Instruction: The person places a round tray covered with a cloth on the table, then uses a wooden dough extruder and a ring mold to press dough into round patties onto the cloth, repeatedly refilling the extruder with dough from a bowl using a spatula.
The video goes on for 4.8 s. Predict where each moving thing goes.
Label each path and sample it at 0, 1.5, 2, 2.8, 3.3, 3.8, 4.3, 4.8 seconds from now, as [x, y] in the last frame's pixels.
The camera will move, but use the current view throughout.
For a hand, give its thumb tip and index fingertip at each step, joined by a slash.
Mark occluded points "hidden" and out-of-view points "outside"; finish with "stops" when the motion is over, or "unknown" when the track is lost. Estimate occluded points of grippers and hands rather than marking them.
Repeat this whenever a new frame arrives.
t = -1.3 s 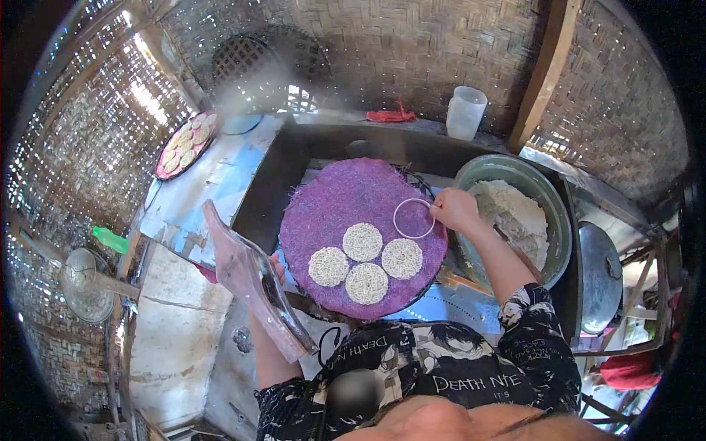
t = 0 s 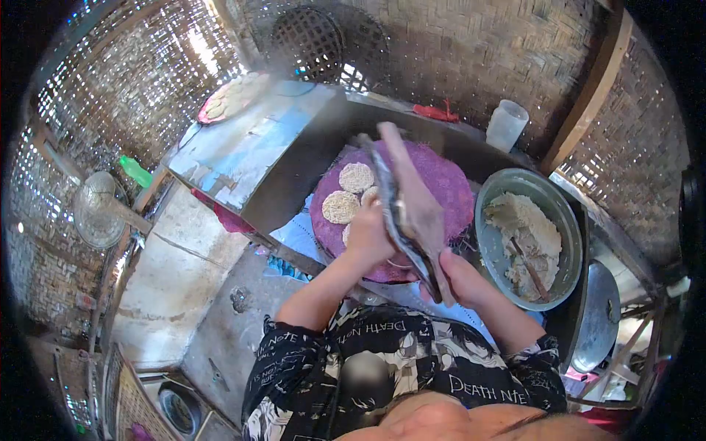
wooden dough extruder body with barrel: [395, 220] [400, 215] [410, 213] [535, 264] [541, 267] [539, 214] [507, 203] [473, 213]
wooden extruder plunger with white piston: [417, 209] [421, 213] [429, 209] [544, 264] [589, 305] [575, 214] [535, 225] [510, 246]
wooden spatula: [529, 268] [529, 268] [529, 268] [529, 268] [529, 268] [550, 269] [571, 269] [561, 283]
left hand: [399, 230]/[394, 207] [342, 144]/[370, 151] [395, 200]/[410, 209] [516, 274]/[516, 264] [525, 280]/[528, 267] [556, 218]/[553, 202] [520, 219]/[511, 188] [486, 236]/[483, 212]
right hand: [442, 248]/[419, 278] [452, 237]/[456, 252] [459, 244]/[454, 254] [556, 246]/[573, 221] [606, 282]/[618, 258] [540, 258]/[544, 240] [581, 278]/[576, 273] [562, 294]/[561, 294]

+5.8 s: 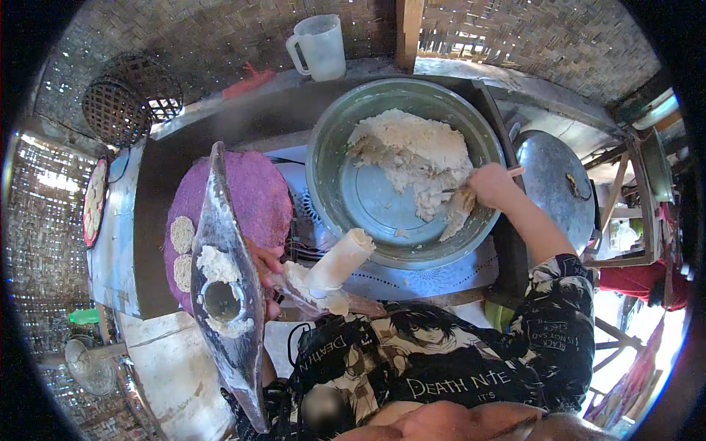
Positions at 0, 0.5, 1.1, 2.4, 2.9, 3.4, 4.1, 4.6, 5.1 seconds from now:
wooden dough extruder body with barrel: [225, 292] [225, 295] [223, 295] [229, 297] [230, 303] [249, 293] [325, 268] [318, 225] [345, 235]
wooden extruder plunger with white piston: [322, 284] [317, 287] [312, 288] [311, 289] [310, 292] [309, 282] [332, 264] [345, 253] [354, 288]
wooden spatula: [474, 184] [449, 202] [490, 199] [478, 200] [465, 224] [456, 222] [445, 214] [456, 253] [472, 219]
left hand: [277, 303]/[244, 255] [276, 304]/[242, 259] [271, 306]/[240, 263] [268, 303]/[239, 260] [267, 304]/[238, 265] [273, 289]/[245, 249] [338, 260]/[329, 223] [330, 214]/[321, 187] [360, 223]/[348, 197]
right hand: [481, 192]/[482, 187] [463, 204]/[451, 201] [505, 194]/[506, 191] [497, 207]/[495, 202] [480, 231]/[479, 226] [464, 222]/[459, 221] [469, 221]/[461, 190] [466, 249]/[474, 241] [421, 247]/[418, 242]

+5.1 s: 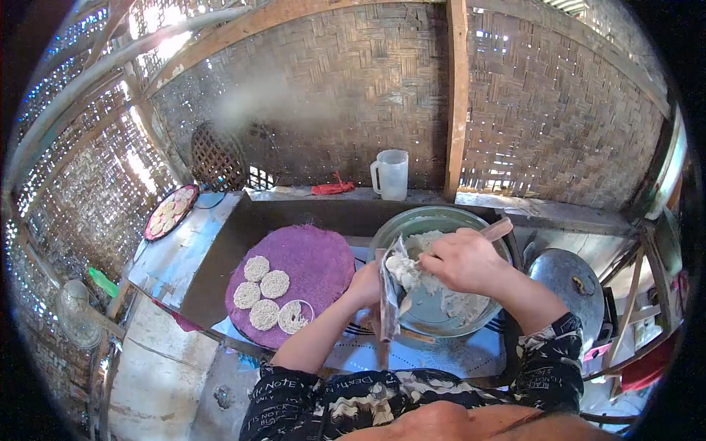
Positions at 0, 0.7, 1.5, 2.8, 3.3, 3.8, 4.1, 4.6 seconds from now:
wooden dough extruder body with barrel: [389, 289] [388, 288] [372, 278] [376, 286] [363, 275] [375, 277] [388, 272] [386, 255]
wooden extruder plunger with white piston: [386, 329] [376, 333] [383, 314] [382, 325] [375, 317] [379, 320] [403, 285] [404, 290]
wooden spatula: [458, 247] [453, 244] [449, 235] [443, 235] [451, 235] [444, 242] [419, 226] [449, 271]
left hand: [401, 280]/[397, 267] [393, 282]/[384, 270] [387, 273]/[385, 255] [389, 283]/[388, 269] [382, 281]/[382, 259] [388, 279]/[388, 262] [393, 259]/[388, 241] [386, 240]/[392, 231]
right hand: [435, 272]/[433, 264] [433, 268]/[435, 261] [459, 242]/[460, 231] [422, 262]/[423, 254] [463, 241]/[464, 233] [434, 258]/[440, 251] [445, 252]/[444, 243] [443, 269]/[451, 262]

